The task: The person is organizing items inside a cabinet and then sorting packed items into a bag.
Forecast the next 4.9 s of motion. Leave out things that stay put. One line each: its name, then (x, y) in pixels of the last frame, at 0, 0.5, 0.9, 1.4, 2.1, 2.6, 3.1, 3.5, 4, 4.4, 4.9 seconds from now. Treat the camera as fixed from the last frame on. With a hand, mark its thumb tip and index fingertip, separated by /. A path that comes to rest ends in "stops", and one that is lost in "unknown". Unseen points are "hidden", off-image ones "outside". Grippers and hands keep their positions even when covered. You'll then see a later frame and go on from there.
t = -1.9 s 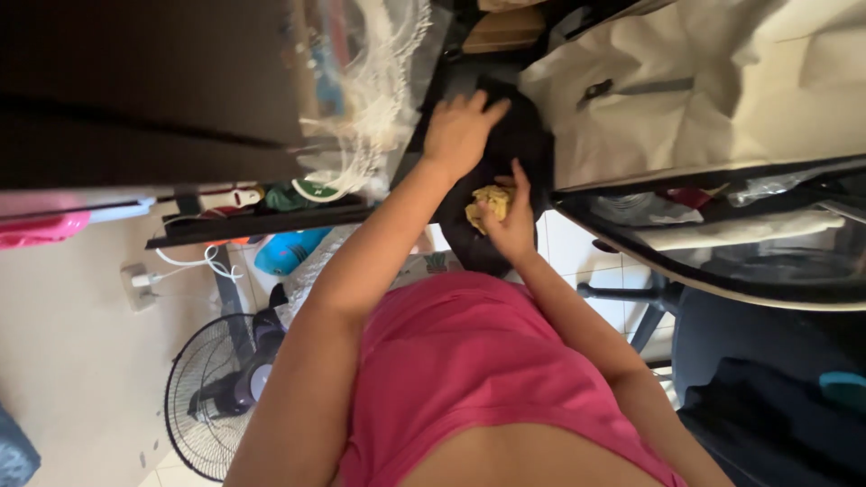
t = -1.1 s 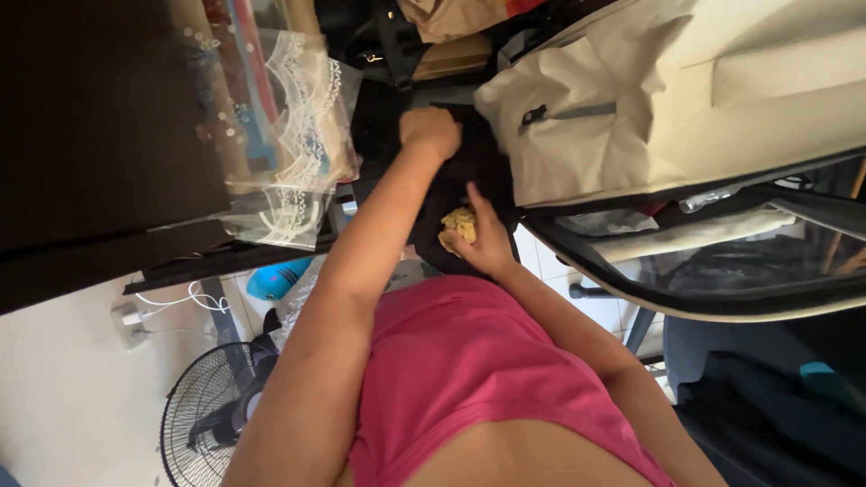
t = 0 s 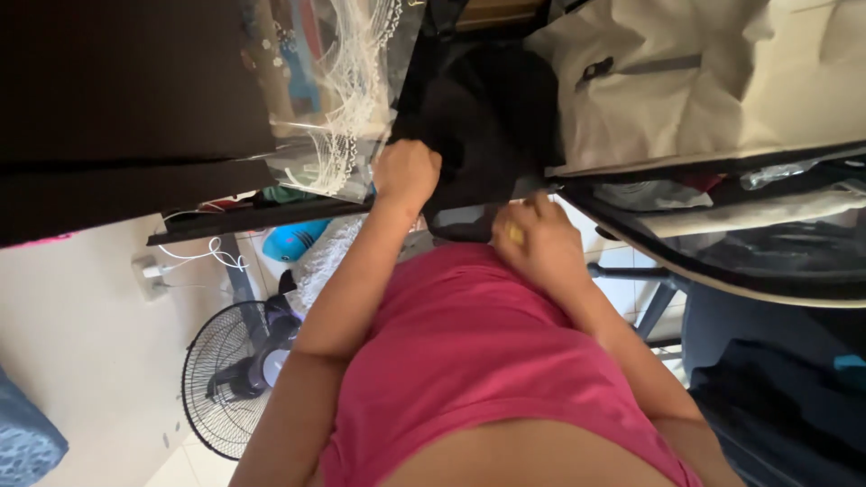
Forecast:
crumpled yellow bundle: (514, 234) (483, 206) (481, 205) (497, 205) (501, 171) (492, 200) (485, 226) (483, 223) (483, 228) (534, 243) (510, 181)
crumpled yellow bundle: hidden hidden hidden (429, 215) (443, 187) (442, 186) hidden hidden hidden hidden hidden
left hand: (434, 154)/(422, 164) (463, 188)/(471, 160) (457, 179)/(457, 175) (475, 185)/(464, 175) (463, 195)/(466, 147) (461, 187)/(468, 157) (471, 185)/(463, 186) (464, 195)/(476, 150) (469, 205)/(499, 161) (472, 199)/(492, 151) (471, 186)/(469, 162)
right hand: (497, 233)/(504, 211) (471, 213)/(484, 162) (474, 208)/(488, 191) (488, 203)/(491, 180) (481, 188)/(477, 174) (477, 175)/(480, 169) (483, 195)/(498, 166) (473, 191)/(485, 182) (480, 198)/(489, 191) (518, 235)/(528, 223) (542, 154)/(509, 147)

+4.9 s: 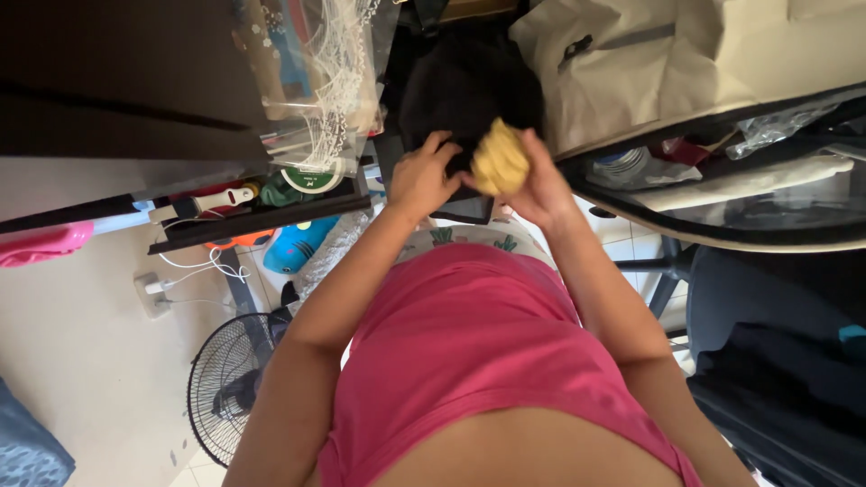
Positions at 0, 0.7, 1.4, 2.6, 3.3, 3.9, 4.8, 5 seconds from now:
crumpled yellow bundle: (499, 161) (466, 155) (462, 161) (451, 152) (459, 149) (455, 153) (469, 154) (470, 152)
crumpled yellow bundle: hidden hidden (428, 210) (431, 186) (427, 189) (424, 192) hidden hidden
left hand: (462, 172)/(458, 149) (460, 180)/(454, 141) (449, 179)/(457, 137) (444, 155)/(443, 137) (443, 147)/(445, 125) (438, 158)/(428, 141) (446, 157)/(464, 141) (450, 156)/(468, 146)
right hand: (527, 131)/(495, 128) (466, 170)/(482, 132) (471, 161)/(465, 139) (462, 166)/(457, 144) (465, 154)/(466, 141) (452, 161)/(463, 128) (502, 195)/(501, 176) (518, 200)/(512, 170)

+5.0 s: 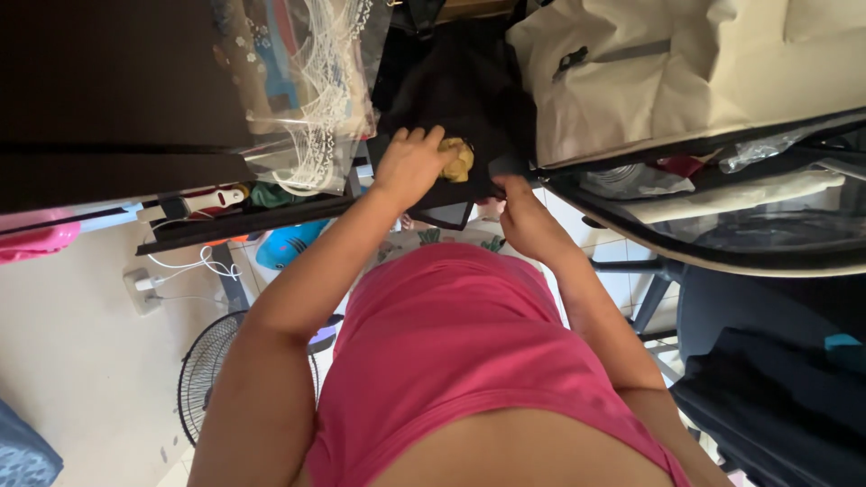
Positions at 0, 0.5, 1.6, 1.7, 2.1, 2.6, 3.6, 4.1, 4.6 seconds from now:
crumpled yellow bundle: (456, 160) (453, 165) (443, 179) (454, 172) (482, 176) (482, 176) (473, 165) (470, 164) (460, 167)
crumpled yellow bundle: hidden (441, 233) (440, 207) (437, 205) (445, 205) (443, 236) (452, 233) stops
left hand: (438, 162)/(456, 152) (462, 214)/(470, 170) (464, 198)/(460, 172) (461, 197)/(455, 174) (461, 187)/(453, 163) (476, 201)/(483, 212) (469, 196)/(468, 187) (473, 196)/(473, 185) (469, 194)/(467, 196)
right hand: (506, 208)/(499, 178) (477, 202)/(485, 187) (469, 182)/(457, 159) (484, 187)/(476, 164) (490, 204)/(493, 198) (463, 233)/(459, 226) (485, 178)/(488, 174) (477, 179)/(485, 166) (469, 185)/(476, 170)

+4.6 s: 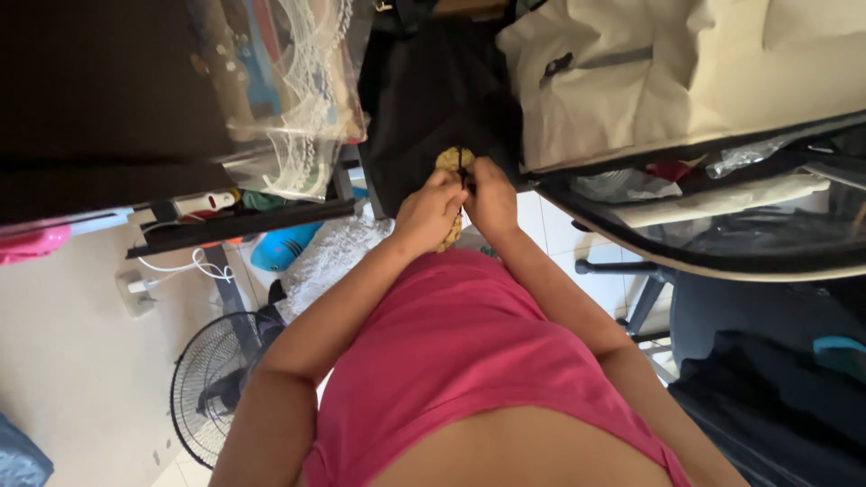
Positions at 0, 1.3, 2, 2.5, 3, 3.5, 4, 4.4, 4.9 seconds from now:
black fabric bag with round pockets: (441, 119) (436, 103) (422, 122) (426, 134) (430, 131) (428, 133) (429, 130) (434, 131) (438, 127)
crumpled yellow bundle: (455, 165) (403, 152) stops
crumpled yellow bundle: (449, 234) hidden hidden hidden hidden hidden hidden hidden (432, 222)
left hand: (464, 194)/(463, 196) (435, 210)/(431, 193) (443, 216)/(433, 201) (394, 199)/(390, 163) (446, 226)/(444, 170) (454, 229)/(454, 176) (451, 228)/(449, 173) (453, 223)/(454, 170) (452, 200)/(441, 161)
right hand: (465, 186)/(473, 171) (388, 147)/(361, 121) (411, 188)/(396, 179) (454, 210)/(449, 200) (455, 205)/(451, 185) (455, 216)/(457, 198) (460, 220)/(456, 206) (480, 244)/(487, 227) (470, 240)/(470, 221)

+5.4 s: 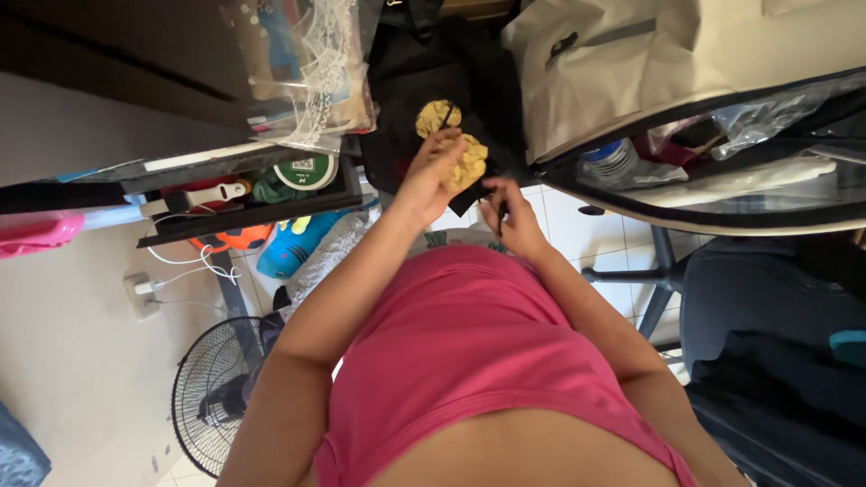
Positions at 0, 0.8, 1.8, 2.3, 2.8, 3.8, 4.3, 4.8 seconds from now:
crumpled yellow bundle: (464, 162) (479, 182) (460, 185) (456, 187) (454, 174) (467, 179) stops
left hand: (454, 142)/(458, 133) (472, 200)/(490, 172) (459, 201)/(464, 167) (459, 191)/(452, 168) (443, 191)/(447, 165) (472, 205)/(471, 148) (456, 175)/(465, 156) (462, 188)/(465, 177)
right hand: (481, 207)/(487, 185) (489, 228)/(489, 221) (465, 204)/(483, 167) (463, 188)/(467, 168) (469, 173)/(469, 166) (473, 168)/(480, 158) (476, 191)/(477, 157) (476, 185)/(482, 156)

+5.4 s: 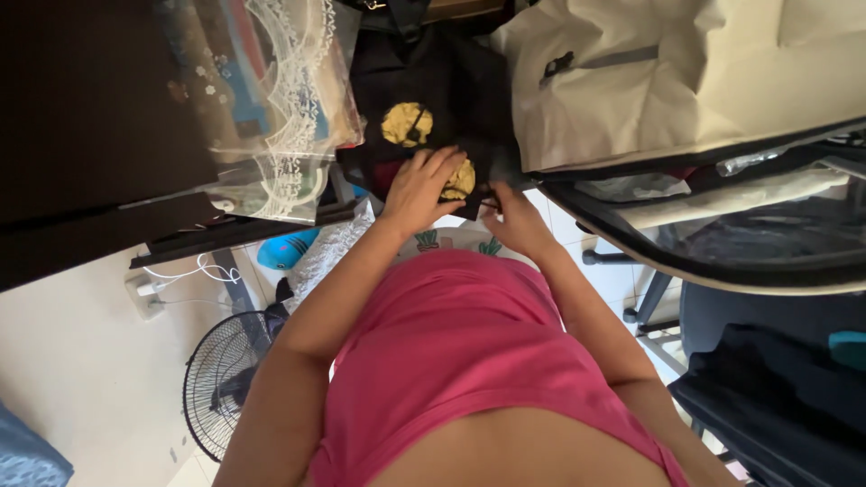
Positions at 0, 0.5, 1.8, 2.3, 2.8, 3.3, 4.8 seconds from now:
black fabric bag with round pockets: (433, 122) (434, 125) (419, 127) (425, 124) (419, 127) stops
crumpled yellow bundle: (459, 180) (459, 175) (453, 187) (452, 194) (447, 200) (443, 194) (453, 196)
left hand: (461, 206)/(464, 152) (459, 205)/(460, 177) (449, 188)/(457, 161) (454, 191)/(457, 163) (455, 192)/(459, 163) (454, 194)/(450, 172) (453, 199)/(451, 174)
right hand: (486, 214)/(487, 182) (488, 208)/(487, 193) (449, 203)/(470, 182) (467, 195)/(472, 199) (495, 209)/(502, 221) (479, 195)/(470, 198) (481, 179)/(482, 173)

